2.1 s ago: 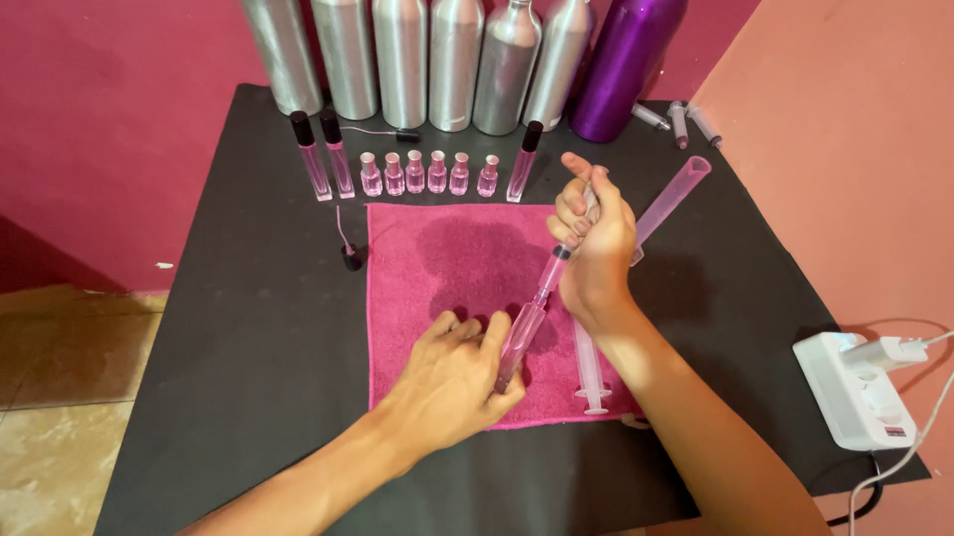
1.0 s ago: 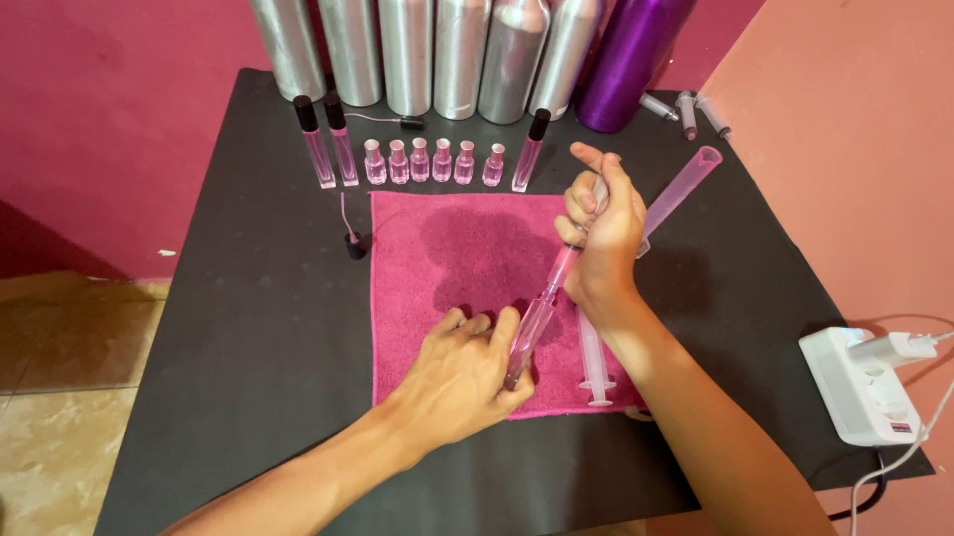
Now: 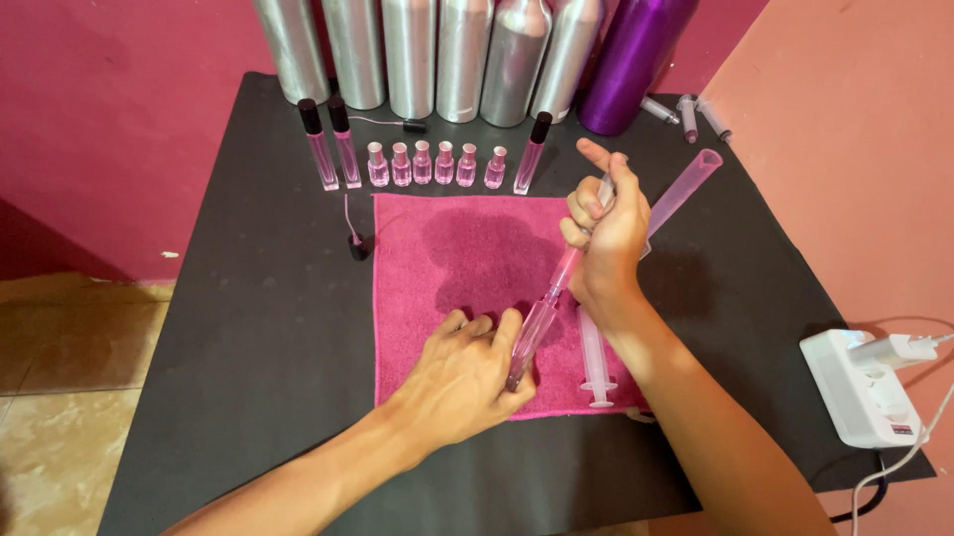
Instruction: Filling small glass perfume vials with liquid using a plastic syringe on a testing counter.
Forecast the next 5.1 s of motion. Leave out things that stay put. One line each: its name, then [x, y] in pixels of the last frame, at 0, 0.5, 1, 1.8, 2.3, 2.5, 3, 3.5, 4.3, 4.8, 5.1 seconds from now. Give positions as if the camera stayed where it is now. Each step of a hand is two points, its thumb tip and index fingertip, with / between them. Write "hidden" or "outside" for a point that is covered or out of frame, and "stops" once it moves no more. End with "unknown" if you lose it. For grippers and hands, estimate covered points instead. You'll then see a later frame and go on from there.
tall clear glass perfume vial: [529, 344] [530, 345] [509, 318] [522, 346] [529, 353] [528, 354] [528, 353] [532, 352] [460, 242] [472, 252] [474, 253]
clear plastic syringe with needle: [581, 232] [584, 231] [575, 210] [576, 233] [579, 240] [580, 240] [580, 239] [583, 237] [574, 187] [600, 198] [605, 198]
left hand: [523, 365]/[510, 338] [524, 365]/[512, 331] [506, 346]/[492, 312] [523, 372]/[504, 337] [529, 379]/[508, 344] [526, 380]/[507, 348] [526, 378]/[507, 350] [530, 380]/[511, 350] [457, 255]/[452, 254] [467, 265]/[464, 251] [467, 272]/[463, 252]
right hand: [618, 153]/[582, 146] [622, 154]/[585, 142] [600, 168]/[579, 138] [603, 169]/[577, 157] [609, 168]/[581, 155] [612, 167]/[580, 154] [612, 168]/[582, 152] [615, 165]/[584, 153] [682, 136]/[563, 154] [703, 155]/[625, 216] [714, 150]/[633, 213]

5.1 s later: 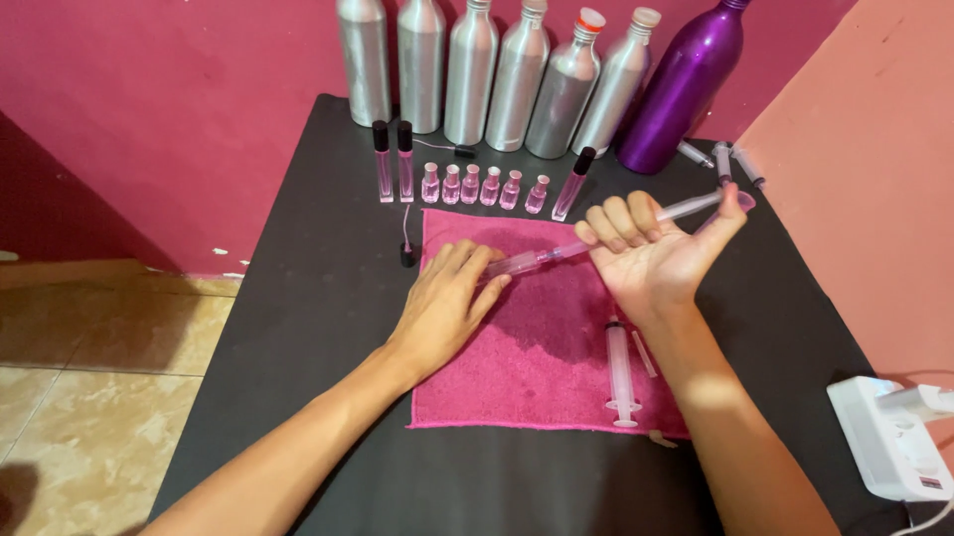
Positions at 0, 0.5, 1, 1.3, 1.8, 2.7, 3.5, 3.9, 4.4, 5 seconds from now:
tall clear glass perfume vial: [513, 266] [505, 268] [519, 278] [524, 284] [531, 287] [529, 283] [540, 281] [518, 269] stops
clear plastic syringe with needle: [639, 225] [621, 219] [654, 236] [647, 240] [661, 238] [659, 244] [674, 241] [623, 219] [656, 223] [669, 227]
left hand: [505, 283]/[502, 265] [505, 285]/[498, 261] [513, 295]/[513, 268] [517, 302]/[518, 279] [523, 301]/[525, 281] [512, 307]/[520, 288] [525, 299]/[530, 286] [516, 285]/[516, 270] stops
right hand: [743, 189]/[665, 240] [726, 180]/[649, 233] [751, 192]/[686, 238] [732, 190]/[674, 236] [741, 197]/[688, 230] [743, 203]/[692, 234] [761, 211]/[711, 236] [723, 179]/[617, 189] [754, 184]/[688, 239] [760, 191]/[702, 239]

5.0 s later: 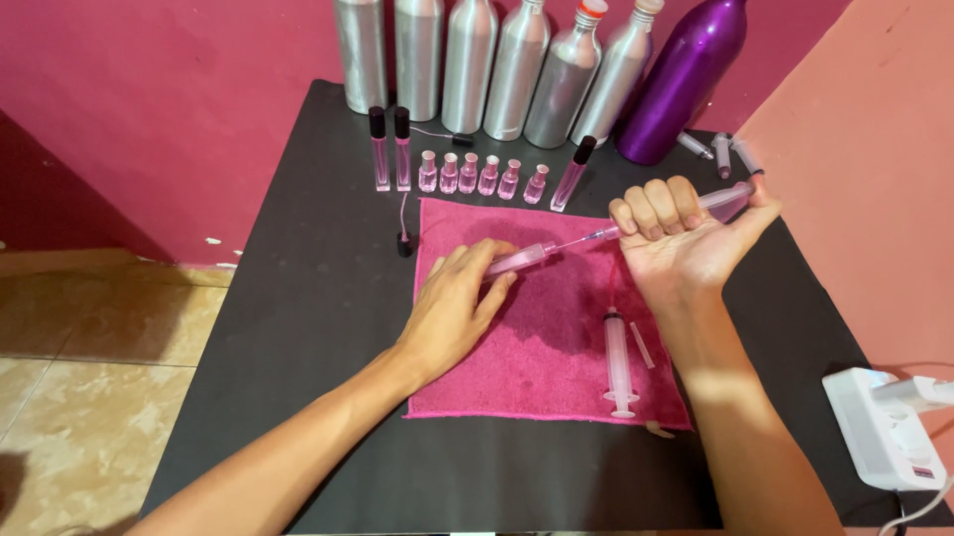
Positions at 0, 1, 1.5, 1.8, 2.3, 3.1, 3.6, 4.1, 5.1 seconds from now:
tall clear glass perfume vial: [517, 261] [521, 263] [521, 267] [523, 269] [528, 279] [533, 286] stops
clear plastic syringe with needle: [668, 216] [676, 216] [666, 219] [660, 219] [658, 234] [657, 256] stops
left hand: [513, 279]/[518, 255] [513, 282]/[520, 259] [515, 284]/[521, 261] [519, 288]/[523, 263] [527, 301]/[530, 273] [536, 302]/[533, 285] stops
right hand: [760, 179]/[701, 228] [765, 184]/[714, 228] [753, 180]/[706, 228] [745, 177]/[699, 227] [745, 190]/[686, 249] [742, 225]/[686, 278] stops

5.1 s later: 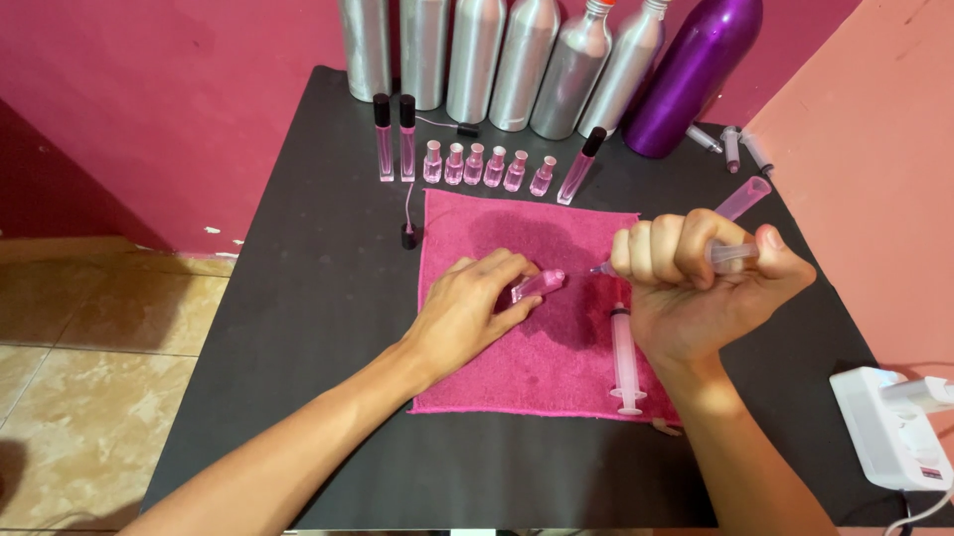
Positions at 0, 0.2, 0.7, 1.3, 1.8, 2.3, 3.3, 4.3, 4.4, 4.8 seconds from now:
tall clear glass perfume vial: [537, 286] [537, 286] [537, 286] [537, 286] [538, 286] [538, 287] [549, 300] [579, 334] [577, 333] [573, 329]
clear plastic syringe with needle: [672, 261] [673, 261] [671, 261] [670, 260] [670, 258] [670, 259] [653, 229] [665, 251] [660, 248] [652, 245]
left hand: [540, 301]/[535, 284] [540, 301]/[534, 285] [540, 301]/[534, 285] [540, 300]/[534, 285] [539, 301]/[535, 282] [540, 301]/[535, 284] [551, 317]/[551, 295] [569, 362]/[576, 339] stops
right hand: [759, 234]/[700, 286] [756, 235]/[701, 284] [754, 234]/[699, 284] [753, 232]/[698, 282] [751, 231]/[699, 282] [749, 232]/[700, 282] [689, 196]/[656, 204] [712, 183]/[671, 173] [707, 180]/[665, 170] [696, 179]/[654, 170]

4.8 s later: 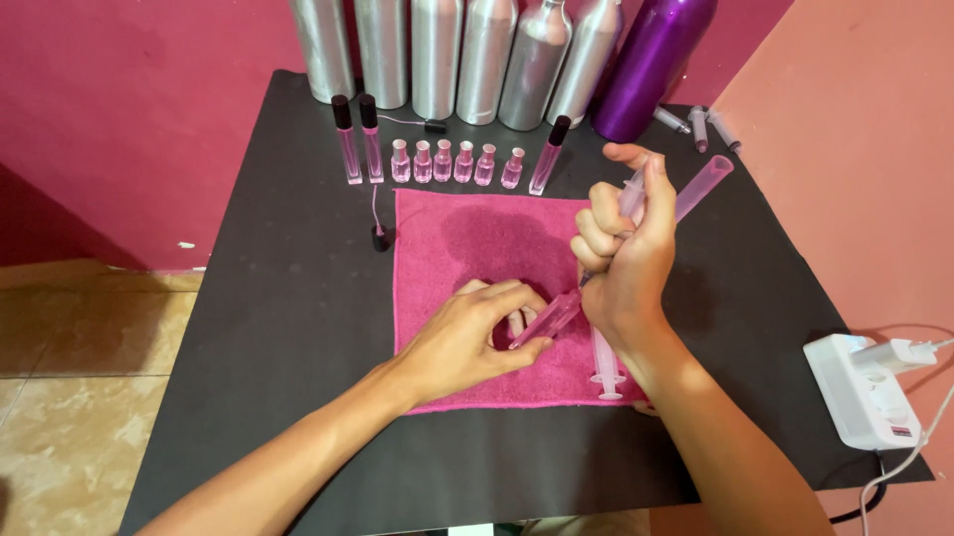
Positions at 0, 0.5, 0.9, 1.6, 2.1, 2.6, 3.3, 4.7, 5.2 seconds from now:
tall clear glass perfume vial: [546, 320] [531, 312] [509, 271] [529, 319] [529, 321] [531, 324] [529, 324] [524, 323] [530, 331]
clear plastic syringe with needle: [616, 231] [603, 222] [577, 210] [583, 238] [579, 240] [581, 242] [582, 243] [586, 230] [589, 239]
left hand: [544, 347]/[547, 325] [534, 336]/[536, 311] [509, 295]/[510, 276] [517, 337]/[515, 316] [514, 337]/[517, 312] [514, 339]/[518, 313] [513, 339]/[517, 317] [510, 335]/[515, 305] [515, 341]/[520, 313]
right hand: [653, 163]/[612, 156] [640, 156]/[603, 145] [611, 180]/[601, 157] [616, 178]/[589, 178] [601, 182]/[598, 206] [610, 180]/[580, 183] [616, 182]/[584, 182] [620, 175]/[590, 171] [622, 175]/[590, 158]

